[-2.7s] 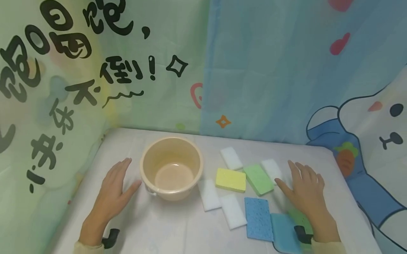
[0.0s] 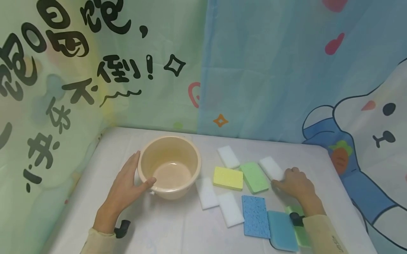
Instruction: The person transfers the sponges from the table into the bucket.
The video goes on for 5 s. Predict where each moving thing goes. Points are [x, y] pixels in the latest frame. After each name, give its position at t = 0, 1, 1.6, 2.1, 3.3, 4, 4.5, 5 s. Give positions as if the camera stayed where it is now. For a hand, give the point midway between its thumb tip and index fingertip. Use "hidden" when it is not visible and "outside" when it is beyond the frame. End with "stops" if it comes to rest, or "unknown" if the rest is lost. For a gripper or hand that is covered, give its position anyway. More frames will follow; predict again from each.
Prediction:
white sponge: [272, 169] [222, 152] [180, 155] [164, 166] [169, 177] stops
right hand: [289, 177] [248, 157] [209, 158] [194, 163] [228, 162] [247, 173] stops

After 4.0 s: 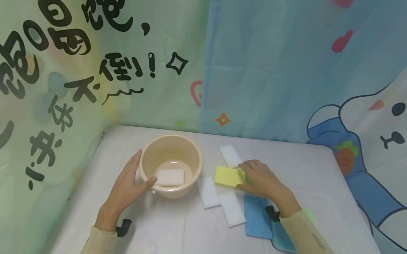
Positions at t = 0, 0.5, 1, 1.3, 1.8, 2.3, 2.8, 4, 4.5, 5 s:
yellow sponge: [230, 177] [230, 177] [230, 178] [230, 178] [230, 176] [229, 170] [227, 156] [169, 170] [173, 178] [173, 178]
right hand: [250, 173] [250, 176] [250, 176] [250, 176] [249, 174] [252, 170] [250, 158] [195, 165] [200, 160] [228, 157]

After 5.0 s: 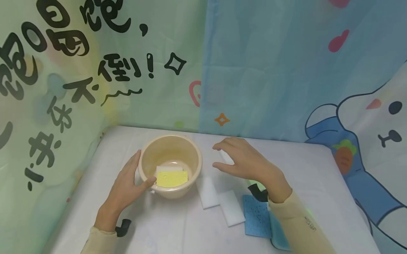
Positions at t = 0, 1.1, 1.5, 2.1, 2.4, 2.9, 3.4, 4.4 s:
white sponge: [208, 192] [208, 192] [208, 192] [206, 191] [206, 190] [213, 177] [219, 165] [200, 145]
right hand: [227, 156] [228, 185] [223, 187] [220, 188] [220, 196] [231, 180] [239, 167] [220, 147]

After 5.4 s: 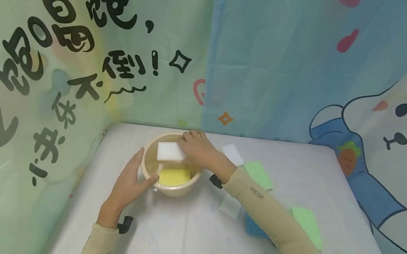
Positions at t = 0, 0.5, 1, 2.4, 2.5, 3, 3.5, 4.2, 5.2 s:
white sponge: [172, 152] [176, 165] stops
green sponge: hidden hidden hidden [257, 175] [257, 175] [256, 175] [257, 174] [249, 166] [205, 146]
right hand: [196, 151] [201, 148] [228, 148] [272, 174] [271, 176] [270, 179] [272, 177] [266, 166] [224, 146]

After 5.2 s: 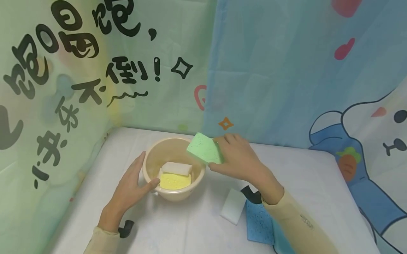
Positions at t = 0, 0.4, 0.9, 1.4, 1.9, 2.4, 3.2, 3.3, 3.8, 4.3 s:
green sponge: [205, 150] [175, 156] [168, 170] [174, 179] stops
right hand: [225, 150] [199, 156] [192, 168] [192, 166] [219, 159] [250, 172] [250, 202] [249, 202] [248, 197] [243, 195]

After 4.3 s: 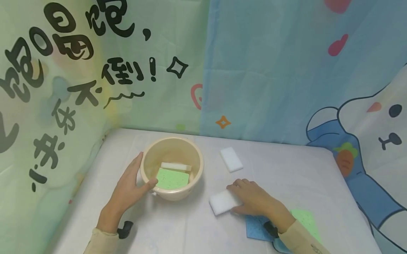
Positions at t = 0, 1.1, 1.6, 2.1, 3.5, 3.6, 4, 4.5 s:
white sponge: [225, 201] [212, 157] [183, 152] [168, 158] [174, 162] stops
right hand: [241, 193] [230, 157] [205, 153] [192, 156] [240, 148] [243, 148] [250, 149] [250, 151]

